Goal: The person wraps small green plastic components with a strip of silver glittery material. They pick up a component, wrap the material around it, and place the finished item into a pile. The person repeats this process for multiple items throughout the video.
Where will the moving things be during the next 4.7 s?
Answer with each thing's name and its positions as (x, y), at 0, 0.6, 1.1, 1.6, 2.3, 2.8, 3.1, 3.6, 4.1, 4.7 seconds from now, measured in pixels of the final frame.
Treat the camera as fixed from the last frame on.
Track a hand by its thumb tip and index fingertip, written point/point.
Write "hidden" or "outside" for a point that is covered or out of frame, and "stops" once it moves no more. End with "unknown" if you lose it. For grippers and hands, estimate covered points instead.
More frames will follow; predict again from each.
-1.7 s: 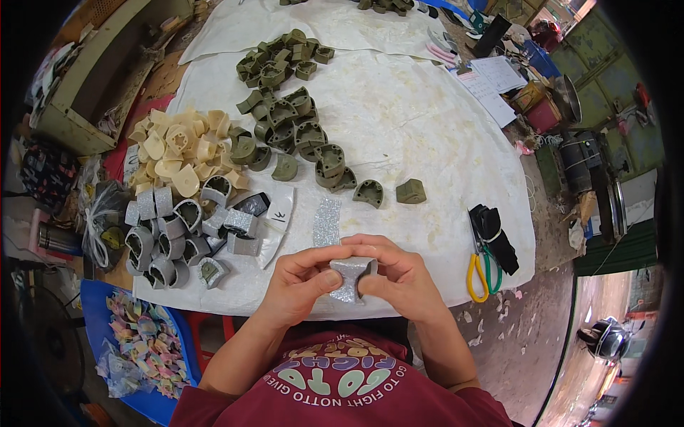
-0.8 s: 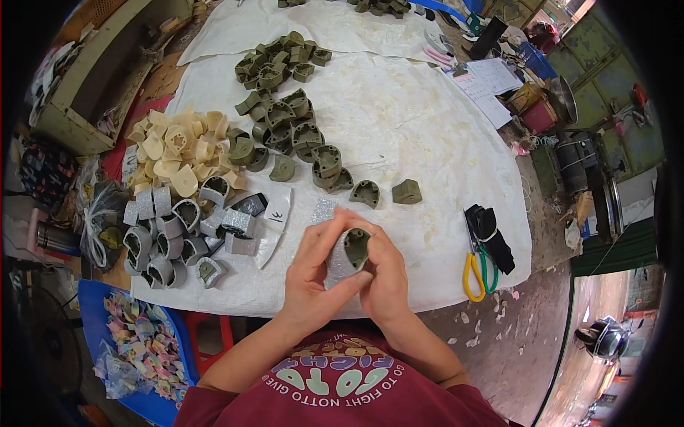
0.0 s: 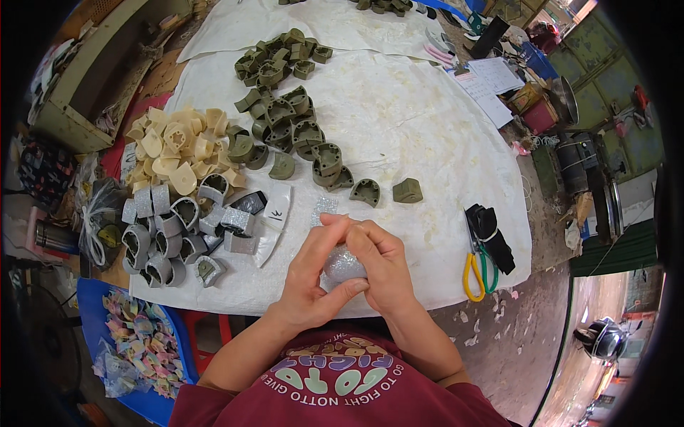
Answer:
green plastic heel wrapped in silver glitter: (345, 266) (346, 254) (336, 247) (338, 257) (332, 257) (337, 239) (341, 267) (325, 257) (315, 249) (188, 248)
left hand: (362, 286)/(340, 216) (359, 283)/(331, 208) (344, 272)/(308, 201) (331, 273)/(304, 200) (346, 261)/(325, 209) (318, 256)/(318, 204) (317, 255)/(322, 208) (292, 235)/(300, 201) (300, 229)/(318, 212) (200, 252)/(195, 229)
right hand: (351, 234)/(334, 233) (355, 242)/(339, 225) (344, 256)/(336, 215) (340, 264)/(320, 230) (333, 264)/(331, 230) (340, 252)/(337, 213) (326, 295)/(314, 239) (320, 278)/(315, 227) (332, 246)/(317, 224) (368, 242)/(372, 227)

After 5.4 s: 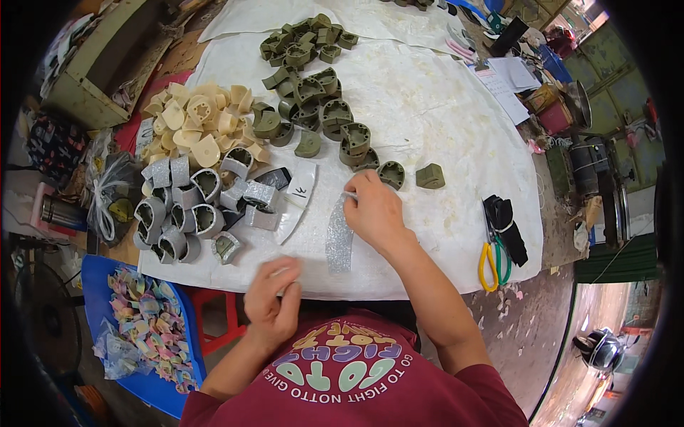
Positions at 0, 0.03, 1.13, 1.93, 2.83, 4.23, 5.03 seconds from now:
green plastic heel component: (391, 175) (391, 175) (391, 175) (391, 175) (391, 175) (392, 176) (326, 217)
silver glitter strip: (340, 233) (339, 233) (375, 185) (391, 220) (395, 238) (508, 257) (401, 220)
left hand: (295, 289)/(295, 267) (302, 285)/(308, 266) (338, 196)/(358, 202) (374, 228)/(388, 202) (377, 216)/(383, 214) (380, 180)/(406, 164) (324, 222)/(323, 182)
right hand: (352, 199)/(352, 185) (352, 200)/(352, 187) (372, 202)/(374, 195) (396, 214)/(389, 213) (401, 233)/(400, 238) (487, 262)/(486, 248) (402, 228)/(395, 220)

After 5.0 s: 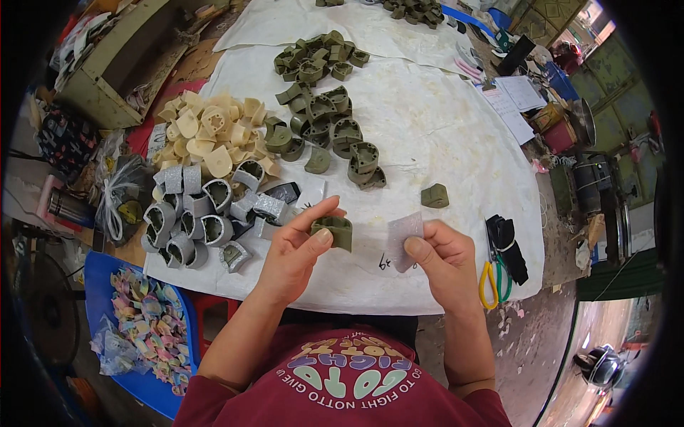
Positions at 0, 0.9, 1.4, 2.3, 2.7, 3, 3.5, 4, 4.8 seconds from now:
green plastic heel component: (333, 233) (352, 234) (354, 235) (399, 268) (406, 266) (396, 247) (405, 254) (402, 268) (392, 259)
silver glitter strip: (405, 239) (375, 258) (378, 260) (419, 242) (427, 235) (434, 245) (438, 244) (415, 264) (396, 260)
left hand: (332, 237)/(332, 198) (340, 251)/(324, 186) (347, 254)/(324, 184) (394, 292)/(365, 200) (395, 286)/(372, 196) (393, 277)/(353, 188) (393, 280)/(363, 196) (398, 294)/(378, 204) (380, 285)/(390, 240)
right hand: (406, 246)/(400, 238) (376, 262)/(380, 210) (379, 262)/(384, 209) (419, 251)/(406, 238) (422, 253)/(411, 242) (410, 256)/(414, 237) (415, 254)/(417, 237) (415, 251)/(412, 241) (392, 279)/(399, 269)

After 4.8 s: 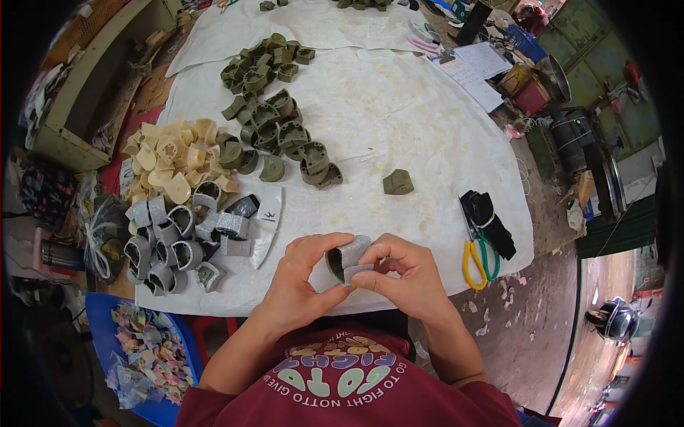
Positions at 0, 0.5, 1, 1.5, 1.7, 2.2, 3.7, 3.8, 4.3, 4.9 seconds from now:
green plastic heel component: (346, 260) (343, 254) (351, 275) (353, 236) (339, 238) (342, 244) (344, 249) (344, 249) (341, 244) (337, 254)
silver glitter strip: (357, 258) (349, 253) (349, 276) (348, 234) (343, 250) (336, 249) (339, 254) (339, 252) (324, 248) (322, 256)
left hand: (347, 286)/(348, 240) (346, 281)/(341, 234) (338, 281)/(345, 244) (336, 252)/(350, 224) (345, 257)/(335, 216) (344, 264)/(338, 217) (346, 266)/(340, 220) (347, 265)/(340, 218) (340, 264)/(330, 219) (336, 277)/(331, 227)
right hand: (356, 279)/(362, 267) (355, 272)/(368, 262) (359, 278)/(354, 246) (369, 233)/(367, 209) (354, 248)/(346, 217) (349, 238)/(339, 212) (349, 230)/(337, 212) (351, 230)/(337, 211) (346, 251)/(339, 214) (351, 255)/(338, 224)

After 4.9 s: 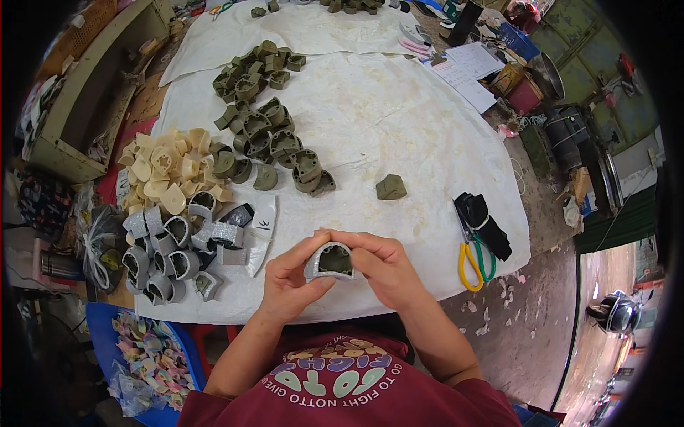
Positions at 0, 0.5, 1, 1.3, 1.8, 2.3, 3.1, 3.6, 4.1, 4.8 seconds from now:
green plastic heel component: (331, 262) (324, 270) (332, 243) (337, 253) (329, 261) (318, 264) (302, 261) (218, 242) (157, 225) (157, 225)
silver glitter strip: (316, 264) (312, 272) (338, 254) (326, 255) (333, 274) (320, 274) (301, 256) (222, 241) (164, 227) (164, 227)
left hand: (331, 284)/(324, 235) (322, 294)/(325, 241) (330, 267)/(322, 222) (348, 282)/(325, 222) (301, 262)/(315, 207) (285, 228)/(306, 209) (313, 252)/(299, 208) (241, 243)/(206, 194) (175, 224)/(146, 199) (333, 237)/(337, 226)
right hand: (345, 262)/(332, 232) (345, 261)/(328, 246) (342, 249)/(337, 224) (352, 232)/(343, 212) (317, 288)/(324, 220) (309, 283)/(309, 237) (324, 256)/(310, 238) (323, 250)/(320, 217) (350, 267)/(348, 255) (351, 253)/(363, 245)

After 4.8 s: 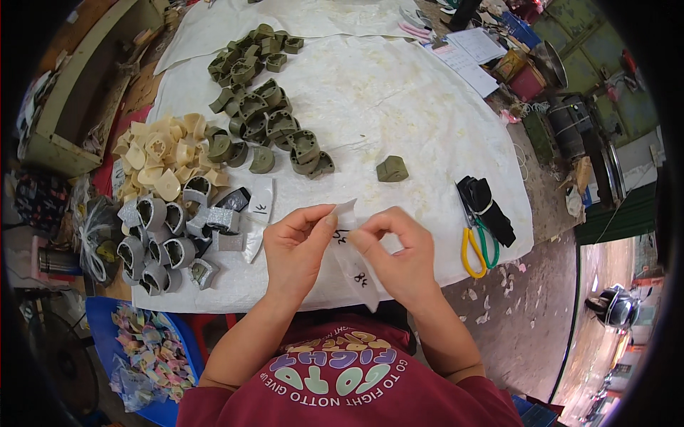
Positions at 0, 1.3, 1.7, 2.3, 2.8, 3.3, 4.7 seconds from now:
green plastic heel component: (391, 170) (391, 170) (391, 170) (391, 170) (390, 170) (413, 200) (333, 224)
silver glitter strip: (347, 240) (370, 215) (365, 223) (379, 181) (477, 245) (487, 251) (358, 243)
clear plastic sleeve marked 38-39: (353, 259) (368, 252) (366, 257) hidden hidden hidden hidden
left hand: (332, 220)/(336, 208) (349, 229)/(360, 186) (352, 221)/(340, 180) (382, 218)/(387, 188) (379, 172)/(382, 149) (412, 215)/(423, 204) (305, 209)/(331, 187)
right hand: (352, 236)/(364, 227) (364, 229)/(365, 230) (380, 239)/(381, 239) (435, 329)/(426, 331) (482, 246)/(469, 235) (485, 250)/(487, 237) (364, 240)/(360, 192)

